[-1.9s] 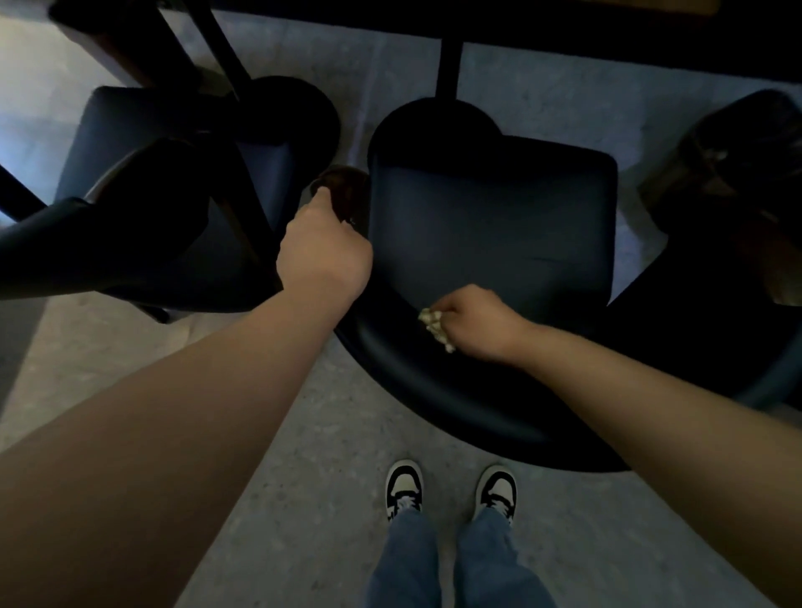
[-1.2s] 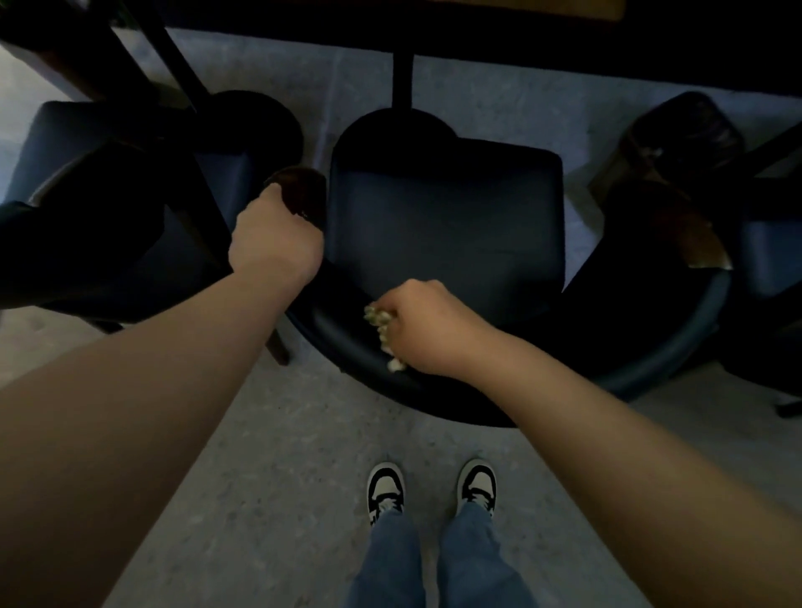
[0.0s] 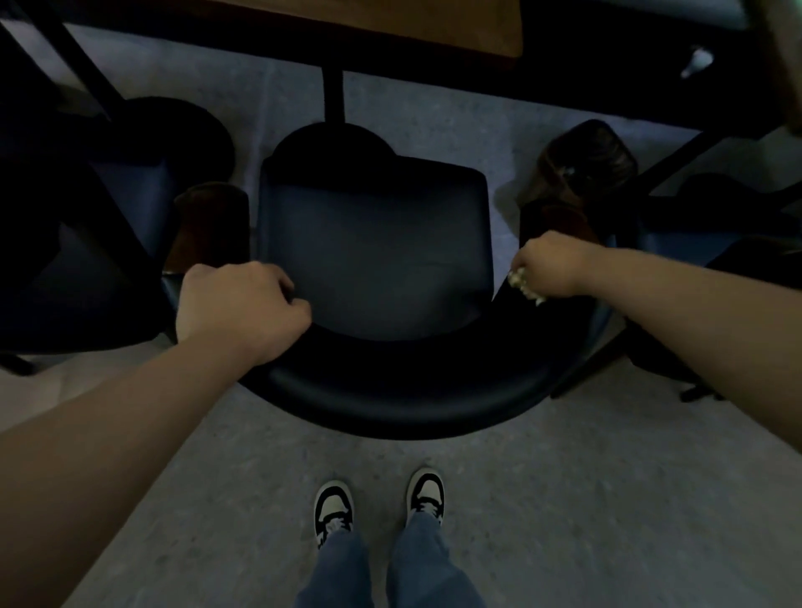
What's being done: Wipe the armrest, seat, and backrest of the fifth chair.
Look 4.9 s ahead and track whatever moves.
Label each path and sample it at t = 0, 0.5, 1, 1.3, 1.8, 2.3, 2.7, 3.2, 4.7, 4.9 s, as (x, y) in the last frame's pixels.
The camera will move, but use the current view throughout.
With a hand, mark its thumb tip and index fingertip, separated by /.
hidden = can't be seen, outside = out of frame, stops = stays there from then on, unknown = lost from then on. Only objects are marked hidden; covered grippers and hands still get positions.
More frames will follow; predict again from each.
green and cream checkered cloth: (524, 285) (479, 298) (401, 317) (347, 330) (487, 303) (313, 304) (473, 327) (554, 230) (547, 298) (463, 331)
left hand: (305, 288)/(294, 278) (300, 284)/(291, 292) (302, 281)/(289, 294) (301, 285)/(290, 297) (300, 282)/(289, 293) (297, 278)/(289, 282) (295, 279)/(287, 290) (297, 294)/(284, 298) (491, 338)/(476, 347) (427, 354)/(403, 372)
right hand: (523, 275)/(517, 277) (481, 303)/(486, 297) (305, 307)/(317, 317) (363, 333)/(343, 340) (491, 310)/(487, 305) (316, 314)/(302, 328) (483, 323)/(483, 325) (522, 265)/(522, 263) (550, 280)/(557, 303) (475, 317)/(486, 342)

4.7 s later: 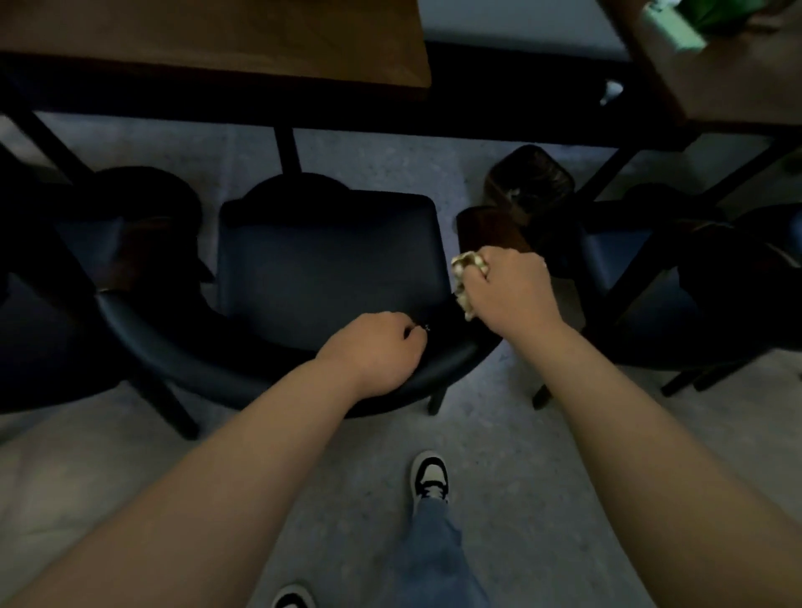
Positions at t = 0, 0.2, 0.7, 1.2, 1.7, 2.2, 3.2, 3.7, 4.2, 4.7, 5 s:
green and cream checkered cloth: (467, 277) (392, 315) (387, 315) (389, 309) (395, 302) (222, 410) (166, 332) (162, 323) (138, 333) (187, 353) (231, 356)
left hand: (423, 321)/(416, 337) (357, 339)/(342, 364) (359, 336)/(330, 371) (352, 388)/(313, 402) (157, 285)/(173, 291) (148, 264)/(152, 242) (105, 241)/(133, 287) (45, 233)/(130, 288) (103, 231)/(129, 291) (103, 246)/(122, 296) (104, 250)/(123, 286)
right hand: (467, 261)/(477, 281) (401, 300)/(414, 323) (396, 302)/(409, 329) (386, 301)/(409, 311) (402, 295)/(397, 301) (231, 442)/(211, 432) (156, 367)/(161, 346) (159, 357)/(156, 329) (130, 366)/(136, 340) (189, 395)/(197, 373) (236, 385)/(235, 380)

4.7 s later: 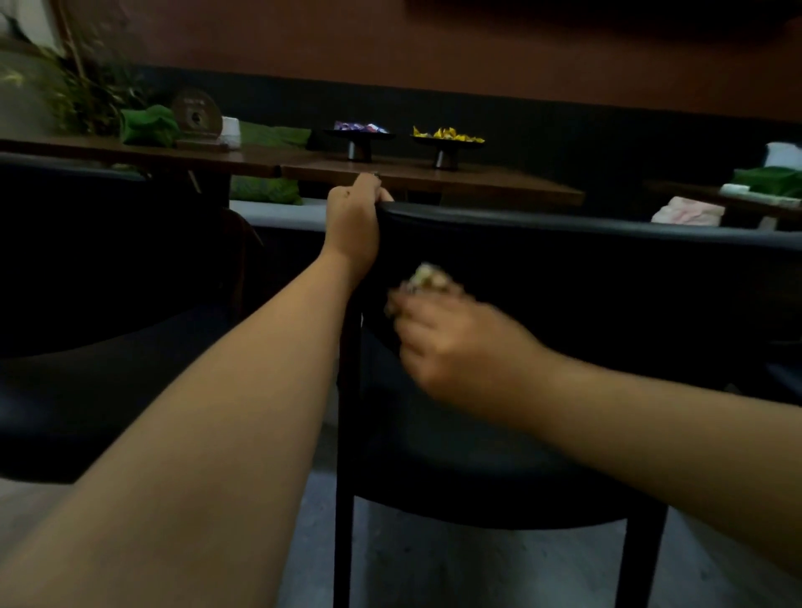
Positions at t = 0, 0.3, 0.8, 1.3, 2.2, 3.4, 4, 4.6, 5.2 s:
green and cream checkered cloth: (427, 283) (451, 328) (515, 233) (458, 403) (503, 384) (583, 301) (615, 219) (700, 263) outside
left hand: (378, 182)/(385, 212) (378, 185)/(385, 211) (506, 177)/(469, 232) (495, 185)/(462, 226) (485, 177)/(457, 222) (490, 179)/(451, 219) (487, 180)/(458, 232) (492, 196)/(477, 220) (726, 221)/(693, 263)
right hand: (414, 341)/(410, 339) (443, 377)/(442, 370) (500, 301)/(471, 275) (474, 463)/(463, 437) (507, 420)/(505, 417) (554, 348)/(538, 332) (570, 293)/(550, 280) (659, 323)/(623, 290) outside

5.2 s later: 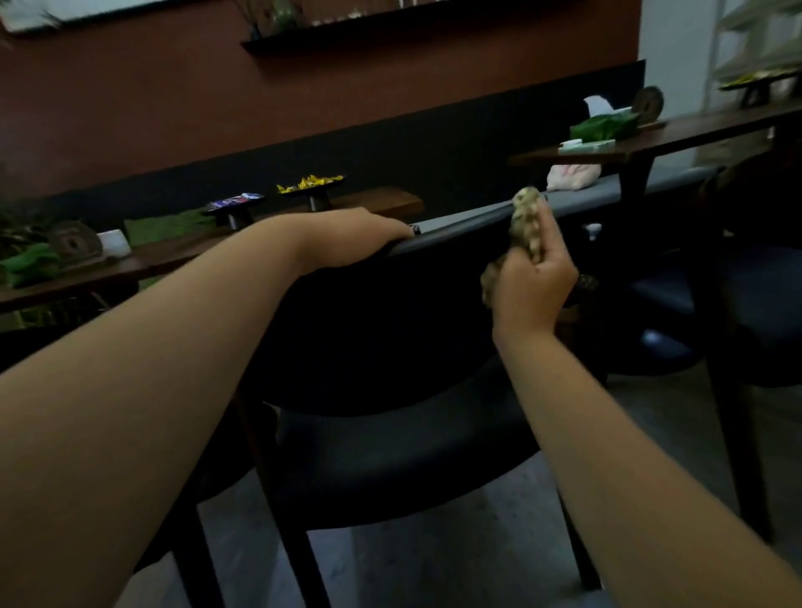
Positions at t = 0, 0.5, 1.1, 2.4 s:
green and cream checkered cloth: (519, 236) (533, 291) (538, 258) (398, 405)
left hand: (411, 229)/(404, 265) (420, 229)/(432, 253) (412, 245)/(416, 257) (411, 227)/(404, 261)
right hand: (513, 240)/(526, 201) (533, 266)/(517, 280) (533, 262)/(521, 245) (415, 409)/(409, 393)

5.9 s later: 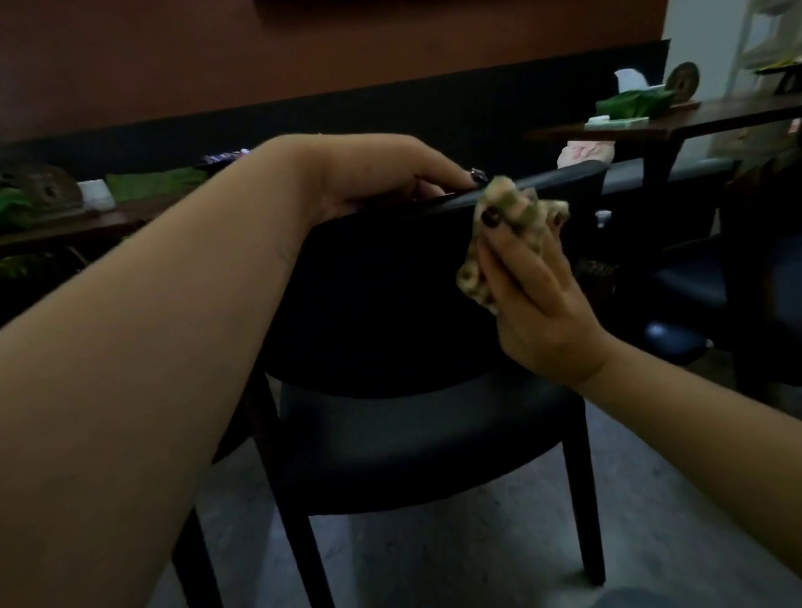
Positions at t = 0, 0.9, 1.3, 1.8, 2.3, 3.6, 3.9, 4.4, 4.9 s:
green and cream checkered cloth: (509, 232) (382, 364) (336, 292) (278, 259) (342, 325) (560, 341) (608, 183) (601, 240) (578, 279)
left hand: (473, 194)/(474, 230) (337, 198)/(337, 234) (257, 203)/(246, 255) (261, 204)/(263, 259) (254, 212)/(241, 264) (496, 188)/(491, 188) (504, 189)/(501, 195) (509, 182)/(502, 190) (538, 155)/(498, 213)
right hand: (490, 264)/(481, 217) (414, 382)/(382, 374) (343, 334)/(307, 302) (282, 321)/(252, 299) (348, 371)/(311, 346) (544, 355)/(590, 315) (586, 215)/(614, 166) (601, 241)/(606, 204) (575, 265)/(555, 272)

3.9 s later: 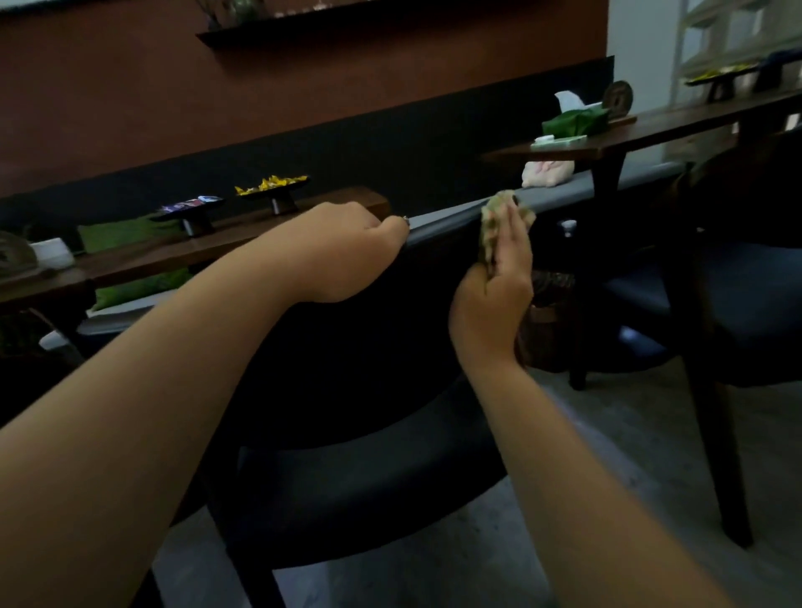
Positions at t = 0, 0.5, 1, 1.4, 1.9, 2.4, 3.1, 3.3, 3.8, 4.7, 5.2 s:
green and cream checkered cloth: (499, 226) (516, 272) (505, 309) (407, 458) (288, 475) (255, 491) (357, 455) (251, 504) (346, 478) (505, 417) (512, 460)
left hand: (393, 243)/(394, 247) (395, 236)/(381, 248) (410, 213)/(383, 268) (351, 272)/(342, 247) (220, 474)/(191, 406) (239, 547)/(236, 539) (298, 564)/(235, 543) (301, 555)/(257, 549) (324, 567)/(247, 573) (313, 566)/(259, 553) (293, 577)/(294, 557)
right hand: (483, 257)/(504, 208) (514, 273)/(518, 238) (501, 295)/(481, 304) (407, 451)/(390, 445) (281, 501)/(273, 459) (259, 513)/(240, 486) (374, 472)/(356, 446) (254, 525)/(241, 485) (365, 495)/(340, 478) (514, 447)/(504, 406) (504, 469)/(505, 459)

